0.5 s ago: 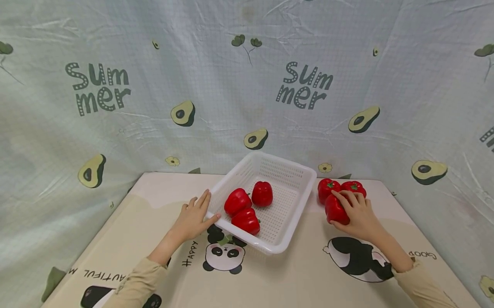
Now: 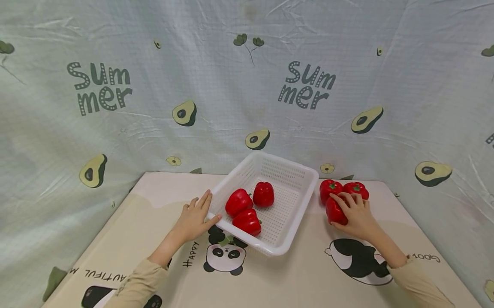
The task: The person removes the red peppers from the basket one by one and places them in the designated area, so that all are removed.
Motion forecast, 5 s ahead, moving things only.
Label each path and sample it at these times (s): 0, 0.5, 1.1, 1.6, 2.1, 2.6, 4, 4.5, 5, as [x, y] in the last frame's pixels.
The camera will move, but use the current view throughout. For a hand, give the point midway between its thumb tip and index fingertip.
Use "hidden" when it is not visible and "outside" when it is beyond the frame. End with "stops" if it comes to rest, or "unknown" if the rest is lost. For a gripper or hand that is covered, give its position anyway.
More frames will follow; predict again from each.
right hand: [328, 210] [326, 210] [324, 209] [325, 211] [324, 210] [324, 210] [325, 209] [317, 206] [304, 198]

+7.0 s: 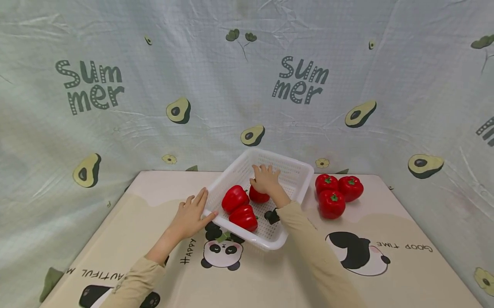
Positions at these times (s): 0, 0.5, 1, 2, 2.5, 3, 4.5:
red bell pepper: [259, 191] [259, 191] [260, 194] [260, 183] [268, 183] [278, 189] [314, 204]
right hand: [249, 172] [249, 188] [251, 192] [254, 183] [259, 184] [273, 190] [306, 205]

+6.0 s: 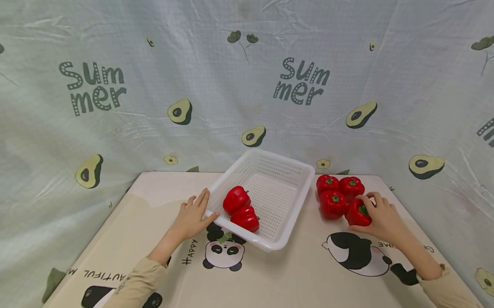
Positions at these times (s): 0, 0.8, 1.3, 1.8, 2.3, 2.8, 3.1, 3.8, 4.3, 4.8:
right hand: [352, 214] [355, 210] [351, 210] [350, 212] [352, 211] [353, 210] [355, 209] [326, 191] [286, 173] [247, 171]

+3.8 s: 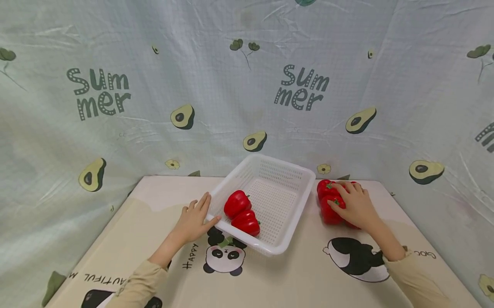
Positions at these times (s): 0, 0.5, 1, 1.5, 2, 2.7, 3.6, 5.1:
red bell pepper: [237, 204] [237, 204] [237, 204] [237, 204] [236, 204] [236, 205] [236, 196] [269, 207]
right hand: [327, 195] [287, 177] [248, 175] [234, 187] [230, 201] [231, 202] [230, 195] [259, 214]

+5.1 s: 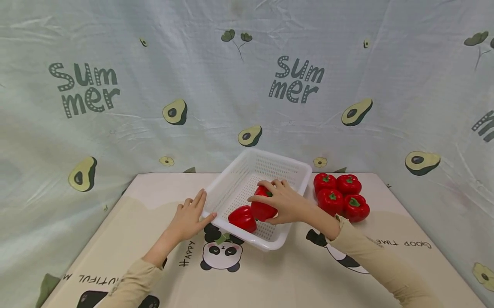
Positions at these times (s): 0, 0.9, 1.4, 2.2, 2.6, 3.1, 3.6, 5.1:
red bell pepper: [265, 204] [310, 211] [334, 219] [336, 220] stops
right hand: [255, 211] [301, 214] [325, 223] [327, 229] [329, 225] [332, 224] [330, 225] [312, 206]

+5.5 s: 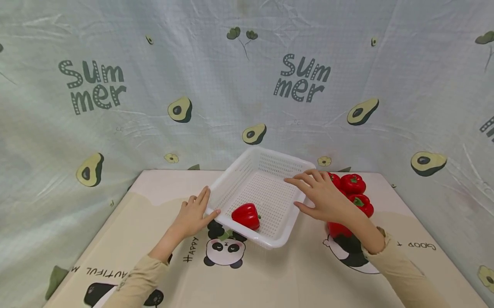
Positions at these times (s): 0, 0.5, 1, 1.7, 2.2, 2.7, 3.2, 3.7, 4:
red bell pepper: [246, 216] [246, 216] [246, 216] [246, 220] [241, 211] [239, 208] [238, 203] [244, 195] [252, 196]
right hand: [286, 194] [248, 182] [234, 196] [238, 217] [233, 210] [234, 209] [234, 203] [241, 196] [249, 197]

